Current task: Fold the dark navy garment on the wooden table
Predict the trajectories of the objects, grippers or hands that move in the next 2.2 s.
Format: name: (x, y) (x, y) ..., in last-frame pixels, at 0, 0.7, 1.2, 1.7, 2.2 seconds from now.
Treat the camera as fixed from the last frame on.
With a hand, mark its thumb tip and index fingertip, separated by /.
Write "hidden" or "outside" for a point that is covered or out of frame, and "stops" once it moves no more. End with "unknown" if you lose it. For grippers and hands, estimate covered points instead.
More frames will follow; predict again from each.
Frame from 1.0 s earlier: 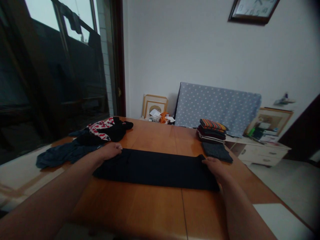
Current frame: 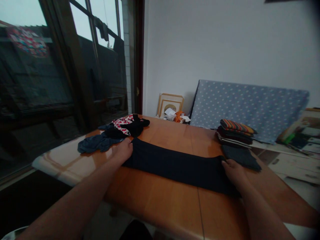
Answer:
left hand: (131, 144)/(130, 146) (157, 154)/(157, 149) (169, 156)/(170, 151) (171, 161)/(170, 152) (168, 157)/(167, 149)
right hand: (223, 162)/(223, 166) (227, 159)/(226, 162) (218, 158)/(216, 156) (209, 165)/(212, 159) (205, 162)/(211, 157)

